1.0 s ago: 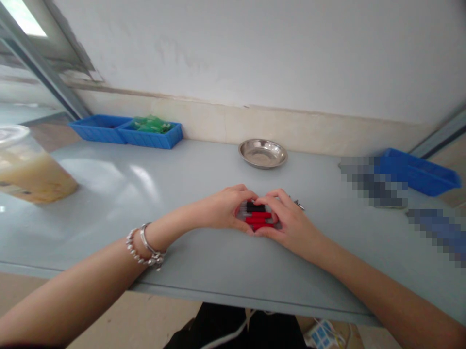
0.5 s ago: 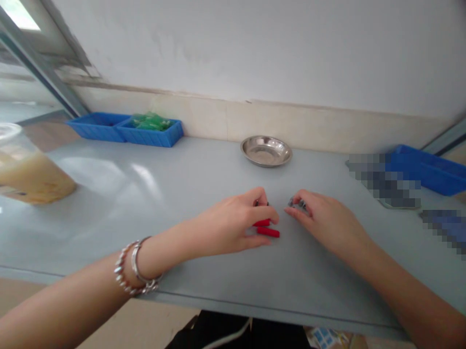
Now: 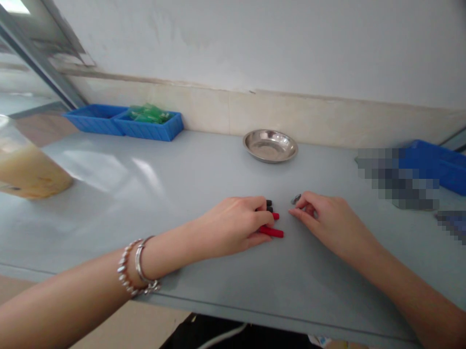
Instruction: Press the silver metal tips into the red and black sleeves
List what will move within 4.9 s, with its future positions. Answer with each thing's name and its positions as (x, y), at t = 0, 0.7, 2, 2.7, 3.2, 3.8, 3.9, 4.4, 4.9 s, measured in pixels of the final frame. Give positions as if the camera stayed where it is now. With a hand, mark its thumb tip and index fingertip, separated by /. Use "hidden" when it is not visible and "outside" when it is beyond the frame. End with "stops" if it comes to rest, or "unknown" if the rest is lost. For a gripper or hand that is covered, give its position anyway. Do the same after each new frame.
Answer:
red pen sleeve: (271, 232) (276, 208) (277, 210) (278, 212) (280, 207) (279, 207) stops
left hand: (271, 239)/(272, 229) (274, 215)/(269, 208) (269, 209)/(274, 212) (269, 206)/(277, 213) (270, 204)/(277, 204) (271, 207)/(276, 206) (272, 208)/(275, 205) stops
right hand: (294, 210)/(297, 215) (292, 209)/(294, 211) (291, 217)/(290, 224) (295, 220)/(294, 226) (290, 218)/(289, 209) (294, 215)/(291, 209) (294, 213)/(291, 207) (289, 217)/(291, 218) (290, 211)/(292, 212)

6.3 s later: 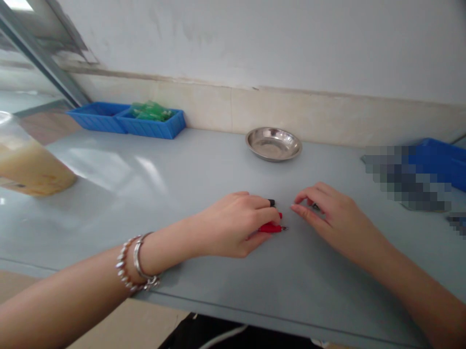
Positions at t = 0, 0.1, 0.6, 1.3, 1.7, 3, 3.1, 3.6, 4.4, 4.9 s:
red pen sleeve: (270, 229) (269, 229) (268, 230) (268, 234) (269, 234) (267, 238) (267, 235) (266, 230) (269, 242) (269, 242)
silver metal tip: (285, 229) (283, 230) (284, 232) (285, 237) (285, 238) (282, 246) (281, 240) (281, 232) (286, 244) (286, 244)
silver metal tip: hidden hidden hidden hidden hidden (297, 199) (297, 198) (298, 199) (293, 208) (297, 202)
left hand: (270, 235)/(278, 229) (270, 234)/(274, 228) (270, 235)/(272, 229) (271, 238)/(271, 234) (272, 237)/(269, 233) (270, 240)/(272, 242) (268, 237)/(274, 237) (267, 233)/(274, 225) (275, 207)/(277, 210) (276, 205)/(274, 208)
right hand: (294, 207)/(295, 208) (292, 211)/(291, 209) (295, 207)/(290, 195) (297, 204)/(292, 198) (301, 202)/(301, 193) (298, 202)/(295, 202) (298, 201)/(295, 200) (298, 205)/(294, 201) (289, 217)/(291, 212) (291, 210)/(296, 206)

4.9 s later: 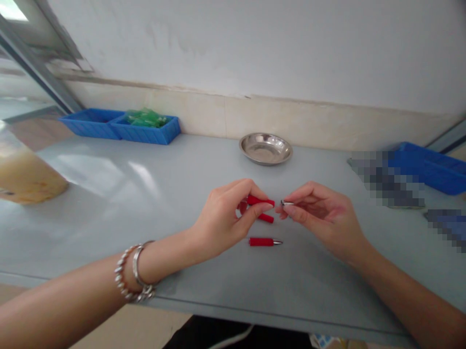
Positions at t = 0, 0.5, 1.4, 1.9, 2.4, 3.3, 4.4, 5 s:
red pen sleeve: (261, 202) (263, 208) (263, 209) (263, 208) (262, 206) (263, 208) (266, 213) (267, 208)
silver metal tip: (286, 204) (281, 210) (281, 211) (282, 206) (283, 205) (281, 208) (280, 214) (283, 209)
left hand: (267, 207)/(266, 209) (271, 211)/(269, 214) (267, 214)/(269, 210) (266, 215)/(267, 210) (268, 211)/(266, 212) (267, 211)/(266, 213) (268, 218)/(267, 220) (267, 214)/(270, 213)
right hand: (281, 211)/(286, 207) (278, 217)/(279, 212) (276, 220)/(281, 215) (278, 214)/(284, 210) (279, 211)/(283, 208) (277, 216)/(281, 211) (279, 212)/(286, 226) (284, 211)/(281, 214)

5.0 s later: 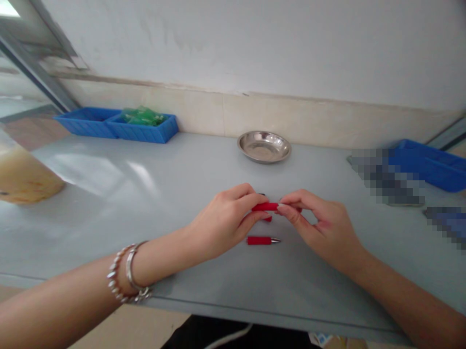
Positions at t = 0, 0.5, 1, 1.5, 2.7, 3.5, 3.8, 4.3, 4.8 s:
red pen sleeve: (265, 207) (265, 204) (265, 205) (266, 204) (260, 225) (256, 232) stops
red pen sleeve: (266, 218) (266, 218) (266, 218) (266, 218) (266, 218) (263, 213) (268, 205) (269, 201) (265, 203)
silver metal tip: (281, 207) (283, 204) (283, 206) (284, 206) (276, 228) (272, 232) stops
silver metal tip: hidden hidden hidden hidden (291, 212) (285, 206) stops
left hand: (265, 212)/(268, 212) (260, 208)/(269, 204) (261, 208)/(268, 205) (260, 207)/(268, 205) (259, 234)/(258, 228) (251, 213)/(253, 212) (251, 205)/(259, 206) (259, 206)/(264, 201) (260, 206)/(262, 204)
right hand: (282, 209)/(279, 213) (280, 211)/(278, 204) (280, 211)/(279, 206) (279, 213)/(278, 216) (295, 197)/(299, 201) (286, 210)/(280, 210) (281, 209)/(278, 208) (280, 207)/(283, 204) (281, 209)/(282, 207)

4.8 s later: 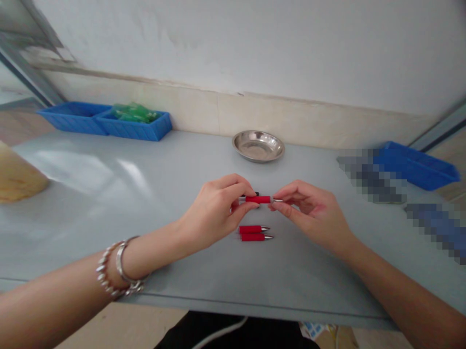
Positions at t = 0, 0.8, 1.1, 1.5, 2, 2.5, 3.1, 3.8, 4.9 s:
right hand: (274, 206)/(275, 203) (273, 206)/(274, 203) (273, 207)/(271, 204) (272, 209)/(271, 205) (272, 210)/(270, 205) (272, 210)/(273, 205) (274, 205)/(276, 202) (272, 206)/(272, 216) (275, 204)/(276, 214)

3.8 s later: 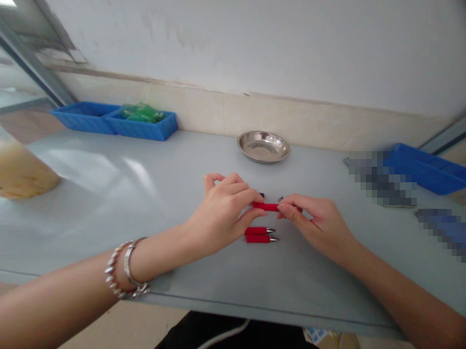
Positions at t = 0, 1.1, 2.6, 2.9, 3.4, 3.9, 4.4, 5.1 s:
red pen sleeve: (266, 207) (266, 206) (254, 218) stops
silver metal tip: (281, 207) (283, 205) (266, 219) stops
left hand: (264, 210)/(260, 209) (265, 209)/(260, 208) (254, 213)/(252, 206) (248, 203)/(255, 196) (247, 206)/(252, 200) stops
right hand: (279, 208)/(278, 218) (281, 206)/(282, 216) (284, 201)/(283, 190) (282, 200)/(280, 188) (279, 204)/(272, 198) (276, 206)/(272, 192) stops

